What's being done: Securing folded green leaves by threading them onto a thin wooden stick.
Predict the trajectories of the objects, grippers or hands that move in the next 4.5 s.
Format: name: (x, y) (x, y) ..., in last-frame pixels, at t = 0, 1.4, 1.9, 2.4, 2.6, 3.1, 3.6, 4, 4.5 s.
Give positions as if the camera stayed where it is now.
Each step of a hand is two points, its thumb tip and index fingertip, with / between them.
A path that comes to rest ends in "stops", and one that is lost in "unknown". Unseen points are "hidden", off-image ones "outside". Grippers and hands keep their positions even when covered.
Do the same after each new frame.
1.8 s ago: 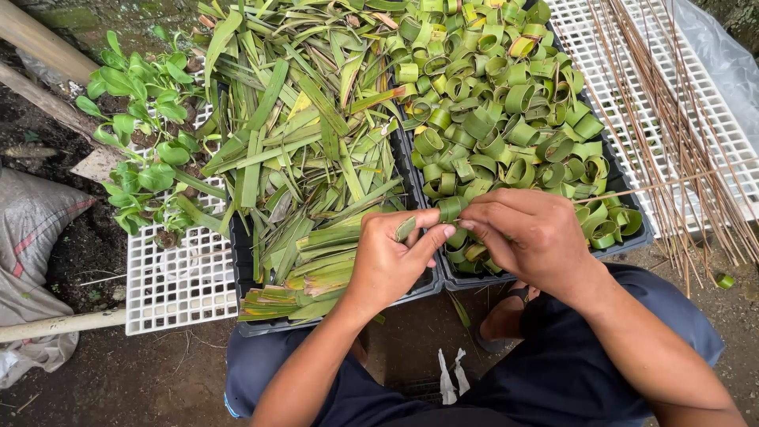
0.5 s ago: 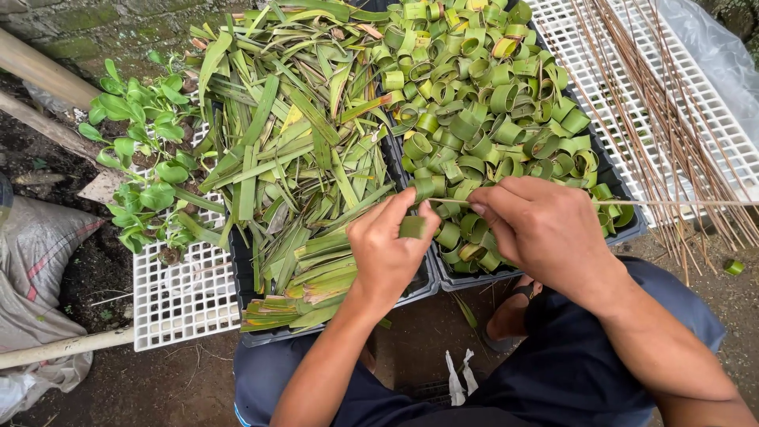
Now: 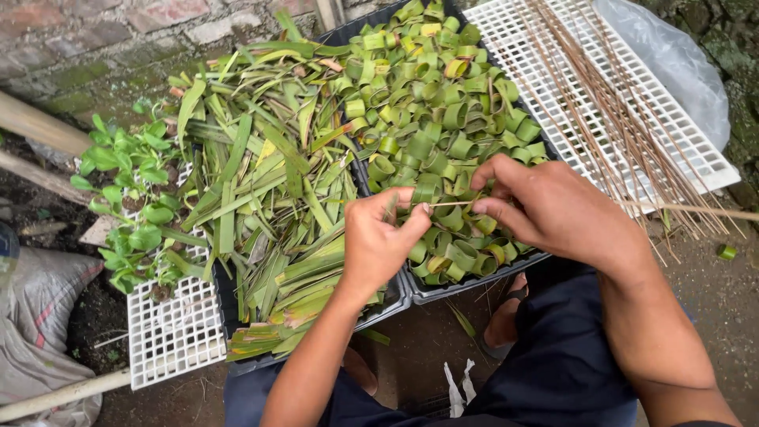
thin wooden stick: (605, 204) (609, 215) (622, 202) (556, 207) (558, 216) (570, 232) (488, 230) (502, 230) (523, 252)
green leaf strip: hidden hidden hidden (411, 206) (400, 206) (416, 226) (376, 205) (388, 209) (399, 207)
green leaf strip: (390, 210) hidden (386, 165) (399, 212) (384, 210) (346, 209) (326, 192) (338, 202) (355, 234)
left hand: (424, 205)/(430, 209) (428, 184)/(421, 180) (411, 186)/(415, 175) (428, 225)/(450, 230) (419, 223)/(432, 214) (392, 224)/(395, 194) (378, 193)/(379, 182) (384, 197)/(383, 179) (391, 204)/(392, 183)
right hand: (475, 209)/(478, 188) (467, 242)/(456, 217) (480, 239)/(463, 199) (411, 219)/(422, 204) (410, 194)/(412, 184) (430, 207)/(428, 187) (401, 239)/(372, 241) (399, 247)/(386, 250) (409, 230)/(418, 141)

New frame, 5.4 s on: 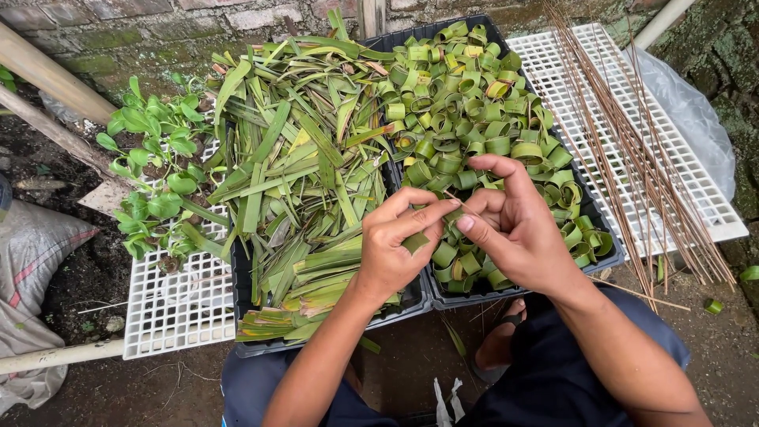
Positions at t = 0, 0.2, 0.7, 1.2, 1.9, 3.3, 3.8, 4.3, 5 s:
thin wooden stick: (569, 270) (568, 269) (568, 268) (567, 266) (571, 265) (586, 245) (547, 235) (554, 252) (564, 237)
green leaf strip: (452, 218) (455, 217) (452, 226) (451, 230) (454, 228) (406, 219) (406, 222) (408, 222) (413, 220)
green leaf strip: (415, 242) (420, 247) (423, 259) (424, 267) (420, 269) (361, 236) (366, 243) (380, 258) (370, 238)
left hand: (439, 210)/(456, 200) (443, 214)/(458, 202) (431, 213)/(448, 207) (438, 219)/(458, 210) (438, 217)/(454, 216) (409, 235)/(390, 264) (407, 236)/(407, 228) (410, 230)/(413, 224) (409, 231)/(409, 229)
right hand: (460, 221)/(468, 162) (465, 216)/(471, 162) (476, 215)/(469, 167) (458, 246)/(465, 180) (462, 241)/(464, 186) (468, 222)/(451, 199) (433, 230)/(430, 228) (425, 235)/(426, 244) (433, 229)/(426, 229)

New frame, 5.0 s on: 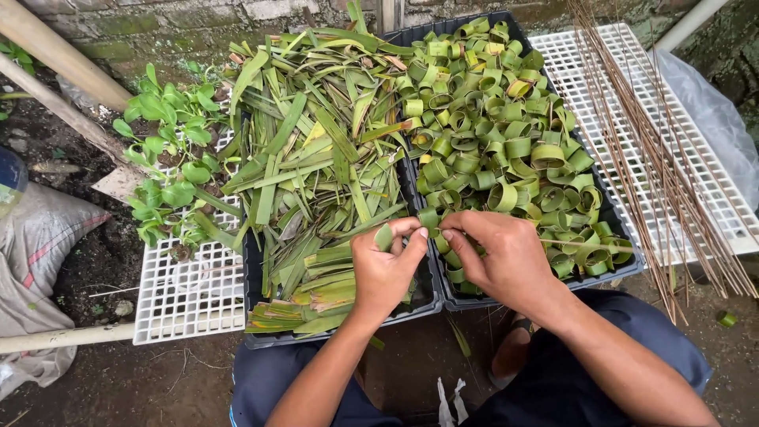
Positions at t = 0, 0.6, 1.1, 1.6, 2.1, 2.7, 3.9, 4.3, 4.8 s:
thin wooden stick: (587, 246) (569, 234) (560, 234) (544, 223) (554, 229) (558, 243) (567, 212) (587, 215) (575, 241)
green leaf strip: (429, 221) (429, 242) (427, 245) (425, 244) (430, 241) (430, 238) (425, 239) hidden hidden
green leaf strip: (384, 237) (382, 243) (378, 249) (375, 247) (383, 248) (399, 261) (377, 232) (436, 251) (441, 253)
left hand: (424, 231)/(424, 229) (424, 257)/(425, 251) (422, 254)/(422, 251) (419, 254)/(420, 250) (415, 251)/(424, 242) (426, 251)/(434, 242) (424, 246)/(429, 247) (457, 249)/(458, 221) (462, 264)/(467, 256)
right hand: (450, 231)/(442, 231) (435, 247)/(428, 253) (444, 253)/(437, 249) (441, 244)/(438, 250) (441, 244)/(438, 252) (445, 246)/(447, 255) (478, 238)/(469, 235) (505, 203)/(506, 206) (452, 240)/(451, 238)

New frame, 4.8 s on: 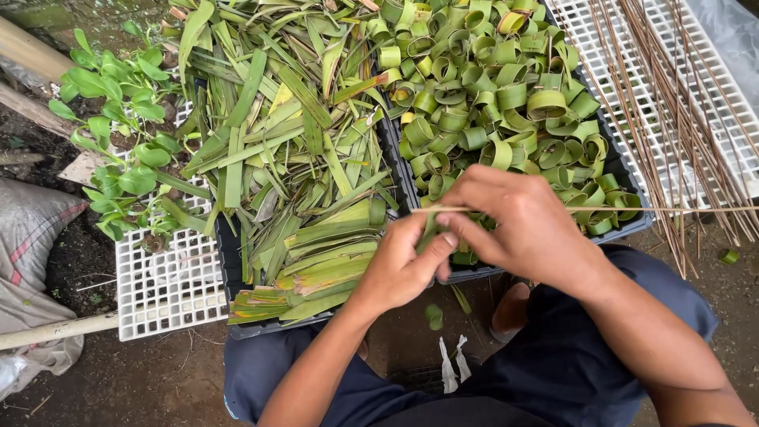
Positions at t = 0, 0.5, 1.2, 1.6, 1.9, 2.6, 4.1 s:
thin wooden stick: (584, 209) (566, 211) (523, 202) (541, 209) (539, 209) (546, 208) (548, 204)
green leaf strip: (429, 229) (402, 215) (407, 211) (412, 221) (417, 229) (411, 235) (415, 205)
left hand: (454, 239)/(460, 228) (406, 203)/(405, 202) (400, 207)/(401, 191) (398, 209)/(403, 190) (396, 218)/(412, 211) (419, 230)/(414, 228) (407, 221)/(414, 220)
right hand: (440, 215)/(439, 213) (437, 238)/(422, 217) (416, 247)/(396, 247) (420, 238)/(449, 132) (422, 243)/(436, 142) (433, 250)/(429, 166) (425, 229)/(423, 187)

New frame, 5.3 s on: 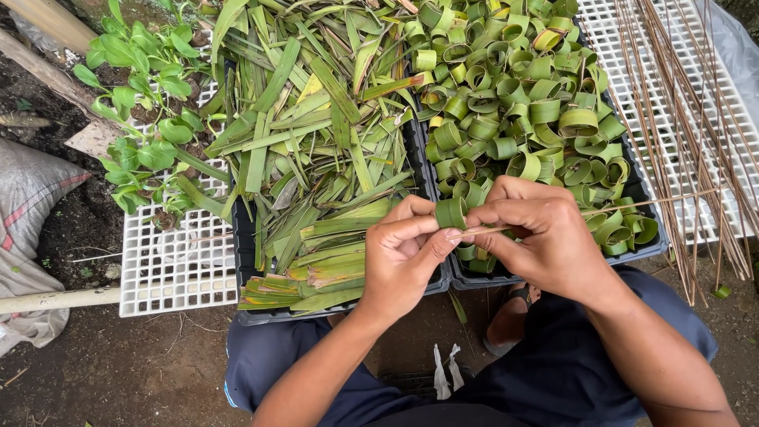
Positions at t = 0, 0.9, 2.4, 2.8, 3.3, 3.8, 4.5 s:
thin wooden stick: (589, 212) (601, 245) (610, 196) (580, 194) (590, 189) (620, 192) (607, 207)
green leaf strip: (451, 213) (425, 196) (444, 200) (441, 211) (441, 222) (448, 217) (448, 221)
left hand: (458, 231)/(460, 217) (432, 212)/(439, 204) (435, 219)/(438, 207) (435, 226)/(438, 218) (430, 237)/(437, 228) (436, 230)/(442, 223) (436, 233)/(445, 221)
right hand: (460, 228)/(461, 229) (484, 214)/(469, 202) (467, 205)/(459, 212) (459, 215)/(452, 220) (458, 224)/(450, 234) (472, 217)/(466, 224) (468, 223)/(462, 230)

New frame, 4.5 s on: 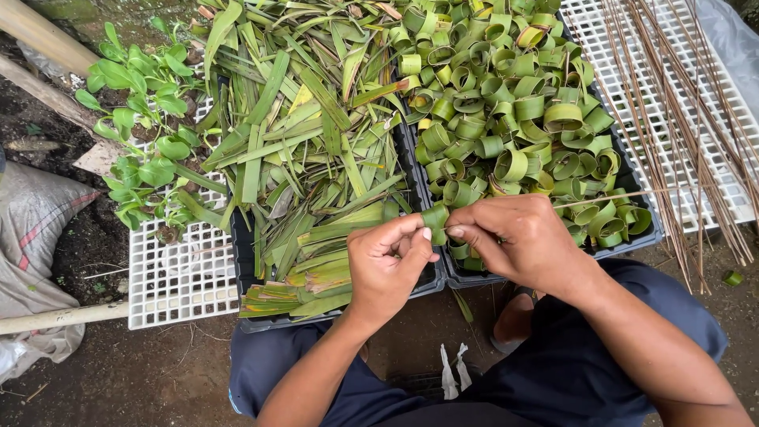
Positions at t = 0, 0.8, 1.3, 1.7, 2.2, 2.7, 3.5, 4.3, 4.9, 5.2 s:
thin wooden stick: (587, 200) (591, 198) (594, 209) (604, 302) (619, 208) (601, 196) (604, 171) (586, 172) stops
green leaf strip: (435, 222) (437, 215) (431, 216) (411, 198) (407, 195) hidden hidden hidden hidden hidden
left hand: (424, 235)/(433, 222) (432, 237)/(437, 217) (434, 231)/(432, 223) (404, 210)/(410, 205) (406, 202)/(416, 190) (468, 238)/(474, 213) (362, 286)/(370, 247) (347, 260)/(358, 235) (340, 261)/(353, 232) (340, 262)/(356, 237)
right hand: (454, 223)/(448, 230) (452, 220)/(452, 227) (449, 225)/(444, 228) (454, 240)/(445, 243) (480, 210)/(490, 214) (510, 182)/(514, 181) (504, 192)/(474, 188) stops

